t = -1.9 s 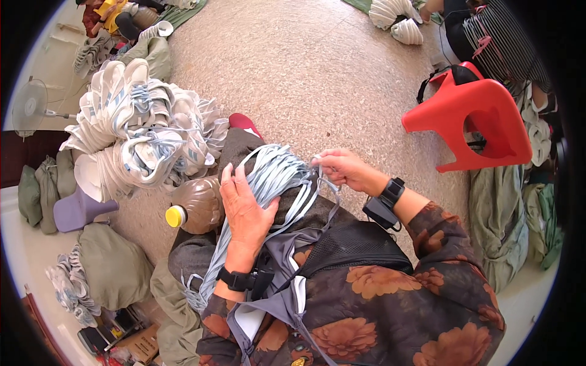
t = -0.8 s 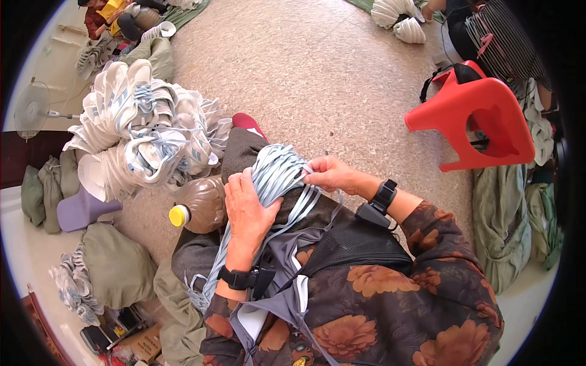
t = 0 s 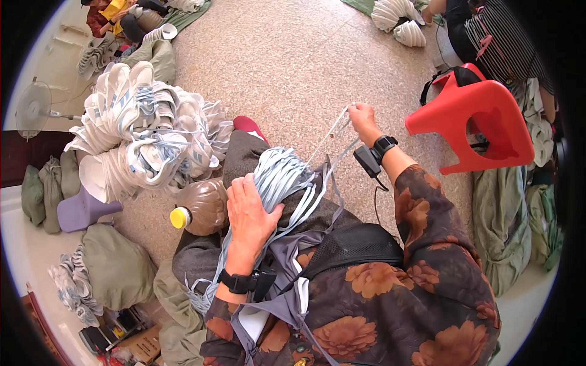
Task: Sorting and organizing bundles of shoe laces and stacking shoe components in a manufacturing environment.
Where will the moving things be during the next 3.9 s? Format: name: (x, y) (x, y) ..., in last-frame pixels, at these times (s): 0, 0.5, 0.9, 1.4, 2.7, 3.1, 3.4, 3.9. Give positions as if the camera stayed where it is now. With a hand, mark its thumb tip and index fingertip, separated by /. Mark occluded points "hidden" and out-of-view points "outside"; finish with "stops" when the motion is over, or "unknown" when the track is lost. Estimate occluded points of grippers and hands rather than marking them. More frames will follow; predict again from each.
bundle of light blue shoelaces: (272, 186) (270, 185) (247, 203) (238, 213) (220, 208) (244, 229) (235, 234) (213, 254)
single light blue shoelace: (341, 119) (332, 156) (309, 172) hidden (157, 150) (241, 58) (290, 83) (232, 226)
left hand: (276, 204)/(253, 175) (262, 200)/(252, 193) (259, 209)/(267, 203) (252, 223)/(261, 212) (214, 217)/(208, 206) (235, 243)/(231, 233) (234, 241)/(226, 229) (216, 232)/(220, 228)
right hand: (348, 107)/(347, 115) (341, 157)/(339, 164) (311, 180)/(305, 191) (266, 228)/(267, 238) (133, 84)/(131, 90) unknown

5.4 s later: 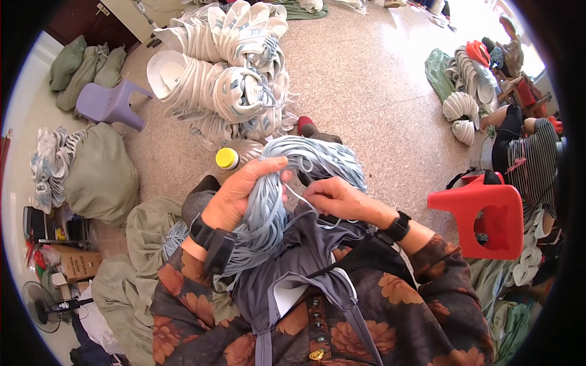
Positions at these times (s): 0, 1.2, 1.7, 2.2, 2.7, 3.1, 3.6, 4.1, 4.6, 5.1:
bundle of light blue shoelaces: (268, 190) (269, 186) (248, 190) (254, 222) (278, 185) (281, 196) (283, 200) (256, 210) (285, 199) (277, 196)
single light blue shoelace: (304, 200) (330, 197) (459, 156) (320, 101) (318, 132) (315, 157) (312, 186) (291, 132) (264, 92) (283, 146)
left hand: (282, 159)/(287, 161) (284, 182)/(286, 160) (289, 167)/(290, 162) (302, 219)/(321, 192) (285, 189)/(281, 176) (296, 180)/(298, 180) (297, 183)/(301, 181) (283, 199)/(294, 168) (294, 206)/(296, 195) (292, 171)/(295, 173)
right hand: (312, 205)/(304, 201) (345, 210)/(351, 203) (514, 56)/(499, 55) (319, 23)/(310, 20) (299, 168)/(298, 169) (310, 194)/(302, 181) (300, 204)/(296, 200) (283, 105)/(288, 106) (266, 29)/(256, 15) (307, 201)/(303, 189)

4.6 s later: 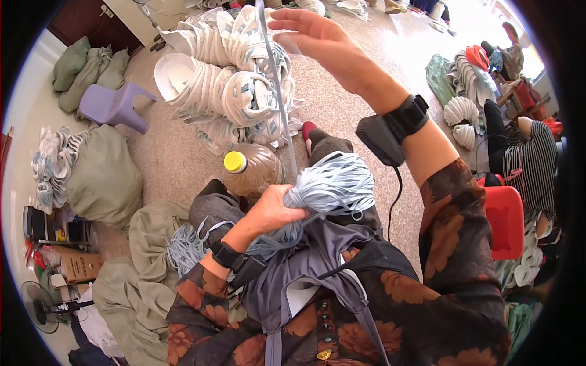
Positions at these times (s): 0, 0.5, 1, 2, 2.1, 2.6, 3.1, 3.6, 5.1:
bundle of light blue shoelaces: (295, 201) (285, 198) (285, 191) (284, 200) (287, 200) (282, 204) (278, 216) (301, 225) (301, 225)
single light blue shoelace: (279, 96) (297, 149) (314, 204) hidden hidden (306, 188) (346, 199) (335, 201) (331, 195)
left hand: (304, 208)/(306, 198) (303, 174)/(305, 176) (294, 187)/(287, 168) (294, 185)/(295, 177) (298, 182)/(301, 178) (295, 184)/(300, 184) (342, 197)/(329, 178) (314, 192)/(315, 189) (349, 203)/(350, 202)
right hand: (283, 35)/(273, 21) (317, 203)/(312, 192) (332, 215)/(336, 210) (313, 207)/(307, 197) (313, 200)/(304, 191) (315, 196)/(316, 200) (350, 207)/(349, 217) (356, 205)/(355, 207) (352, 169)/(335, 172)

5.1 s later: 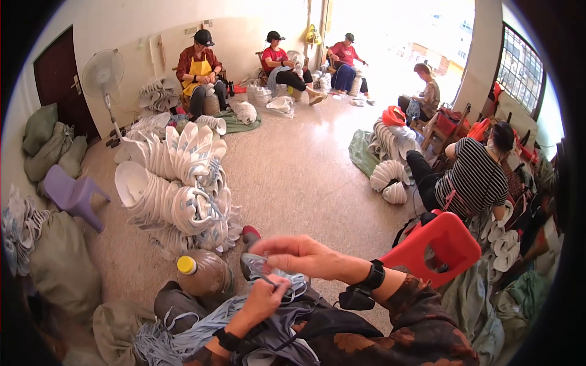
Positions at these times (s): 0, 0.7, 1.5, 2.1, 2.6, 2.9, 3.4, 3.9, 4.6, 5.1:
bundle of light blue shoelaces: (236, 309) (236, 309) (236, 309) (253, 298) stops
single light blue shoelace: (266, 278) (283, 270) (288, 287) (274, 267) (275, 278) (275, 278) (280, 267) (273, 274) (282, 287) (277, 269)
left hand: (285, 283)/(288, 283) (280, 274)/(288, 273) (274, 274)/(275, 268) (267, 267)/(262, 268) (247, 269)/(250, 281) (248, 254)/(251, 263) (285, 281)/(285, 279) (276, 279)/(274, 278) (275, 282)/(271, 279) (272, 275)/(276, 270)
right hand: (270, 254)/(259, 258) (297, 266)/(296, 268) (327, 316)/(326, 317) (278, 268)/(275, 268) (305, 271)/(301, 274) (300, 254)/(302, 265) (286, 269)/(276, 266) (287, 273)/(281, 269) (307, 303)/(310, 300) (277, 270)/(268, 271)

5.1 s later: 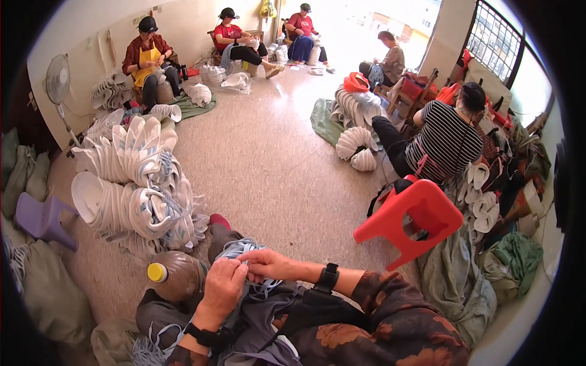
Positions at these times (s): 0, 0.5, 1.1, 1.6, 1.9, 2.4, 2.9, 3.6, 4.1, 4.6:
bundle of light blue shoelaces: (236, 297) (236, 297) (206, 312) (218, 294) (216, 299) (214, 308) (200, 306) (123, 339) (179, 264) (205, 290)
single light blue shoelace: (246, 265) (249, 277) hidden hidden hidden hidden hidden hidden hidden hidden
left hand: (242, 273)/(244, 268) (237, 291)/(229, 287) (254, 295)/(243, 277) (244, 297)/(242, 281) (221, 293)/(223, 281) (203, 288)/(205, 278) outside/(215, 357) outside (171, 283)/(181, 279) outside
right hand: (247, 265)/(238, 267) (285, 256)/(277, 254) (271, 276)/(253, 270) (264, 255)/(248, 246) (253, 286)/(228, 263) (268, 232)/(261, 218) (246, 154)/(238, 138) (109, 170)/(75, 153) (235, 131)/(224, 106) (254, 172)/(248, 158)

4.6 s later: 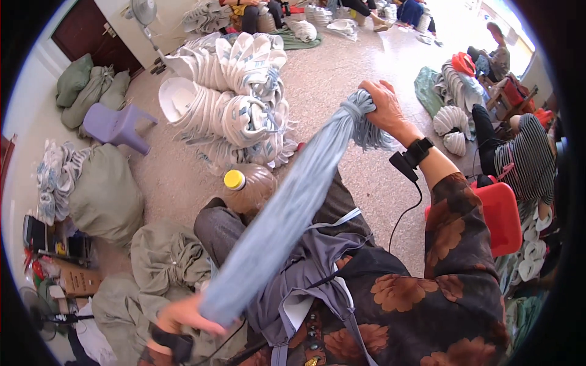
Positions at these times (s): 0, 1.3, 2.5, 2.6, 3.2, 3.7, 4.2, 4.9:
bundle of light blue shoelaces: (293, 201) (285, 234) (246, 257) (246, 257) (250, 272) (241, 281) (270, 254) (276, 243)
left hand: (222, 333)/(235, 308) (204, 299)/(202, 287) (241, 249)/(225, 234) (242, 249)/(225, 235) (235, 265)/(240, 268) (235, 303)/(239, 309) (235, 276)/(219, 267) (225, 274)/(223, 268)
right hand: (363, 107)/(361, 92) (360, 204)/(347, 182) (319, 156)/(317, 146) (316, 158)/(314, 149) (303, 155)/(301, 154) (292, 152)/(290, 151) (297, 164)/(298, 160) (295, 165)/(296, 161)

